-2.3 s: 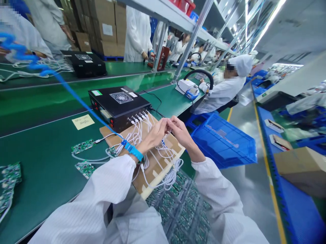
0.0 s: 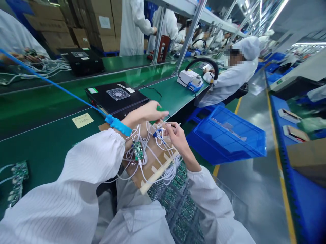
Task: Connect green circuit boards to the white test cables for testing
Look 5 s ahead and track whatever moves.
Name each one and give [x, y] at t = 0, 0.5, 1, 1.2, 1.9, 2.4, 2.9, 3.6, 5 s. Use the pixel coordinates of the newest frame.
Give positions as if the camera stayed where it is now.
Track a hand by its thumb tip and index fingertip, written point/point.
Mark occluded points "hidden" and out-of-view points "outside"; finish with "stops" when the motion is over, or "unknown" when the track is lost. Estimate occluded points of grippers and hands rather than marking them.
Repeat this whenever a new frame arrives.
green circuit board: [159, 107] [159, 123] [153, 117] [149, 122] [158, 126] [158, 126] [155, 125] [156, 124] [158, 124]
left hand: [169, 115]/[163, 114] [166, 127]/[159, 132] [160, 117]/[158, 122] [158, 124]/[153, 130] [159, 132]/[158, 132] [159, 131]/[157, 132] [159, 130]/[156, 132] [162, 128]/[159, 127] [161, 127]/[159, 126]
right hand: [166, 123]/[166, 125] [174, 117]/[169, 123] [169, 124]/[163, 124] [190, 111]/[168, 121] [163, 127]/[161, 126] [170, 126]/[166, 125] [164, 130]/[165, 127] [165, 139]/[164, 137] [163, 140]/[164, 142]

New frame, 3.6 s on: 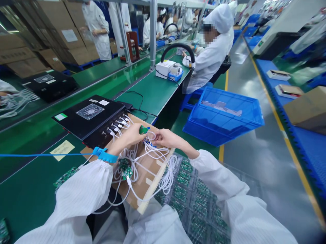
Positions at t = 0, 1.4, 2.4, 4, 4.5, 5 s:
green circuit board: [144, 129] [145, 129] [141, 127] [144, 125] [144, 124] [147, 123]
left hand: [147, 134]/[143, 135] [146, 134]/[143, 134] [146, 130]/[142, 132] [153, 131]/[146, 131] [155, 130]/[147, 130] unknown
right hand: [154, 144]/[153, 142] [152, 146]/[153, 148] [153, 140]/[152, 140] [148, 130]/[151, 131] [149, 129]/[152, 131] [152, 132]/[149, 133]

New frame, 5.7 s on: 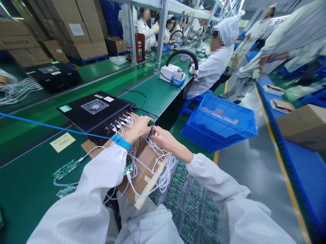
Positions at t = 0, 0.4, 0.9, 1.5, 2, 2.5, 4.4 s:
green circuit board: [151, 123] [152, 124] [151, 124] [150, 130] [150, 136] [149, 136] hidden
left hand: [151, 126]/[152, 128] [151, 126]/[151, 127] [151, 126]/[151, 127] [151, 133]/[150, 133] [146, 137]/[148, 136] [145, 137]/[148, 136] unknown
right hand: [151, 138]/[152, 141] [151, 140]/[149, 143] [150, 131]/[153, 129] [148, 131]/[150, 131] [148, 129]/[151, 131] [149, 128]/[152, 130] [150, 132]/[151, 139]

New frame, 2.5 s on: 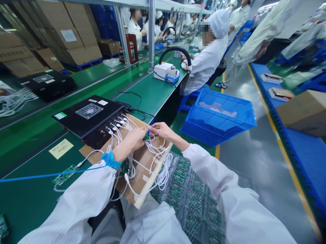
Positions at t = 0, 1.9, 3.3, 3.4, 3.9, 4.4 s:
green circuit board: [146, 136] hidden [143, 132] [144, 132] [145, 134] [138, 131]
right hand: [146, 128]/[149, 130] [146, 132]/[148, 139] [147, 133]/[146, 131] [147, 133]/[146, 131] [145, 132]/[147, 133] [147, 135]/[149, 133]

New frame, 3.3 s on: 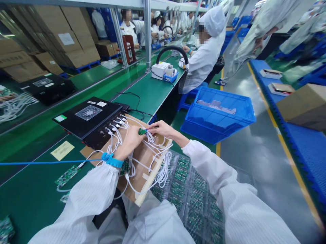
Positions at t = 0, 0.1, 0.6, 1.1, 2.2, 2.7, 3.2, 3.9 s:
green circuit board: [142, 131] [142, 132] [144, 133] [137, 131] [76, 167] [77, 166] [75, 174] hidden
white test cable with blue connector: [149, 135] [149, 135] [150, 136] [147, 134] [141, 139] [141, 139] [141, 139] [134, 143]
left hand: [144, 134]/[141, 138] [143, 135]/[141, 138] [143, 135]/[143, 137] [147, 135]/[143, 133] [75, 161]/[82, 154] [71, 165]/[70, 163] [85, 165]/[83, 167] [118, 149]/[127, 150]
right hand: [146, 132]/[145, 131] [146, 132]/[145, 130] [144, 132]/[146, 133] [146, 134]/[147, 133] [163, 160]/[163, 160] [145, 183]/[148, 180] [121, 167]/[124, 165] [115, 154]/[128, 158]

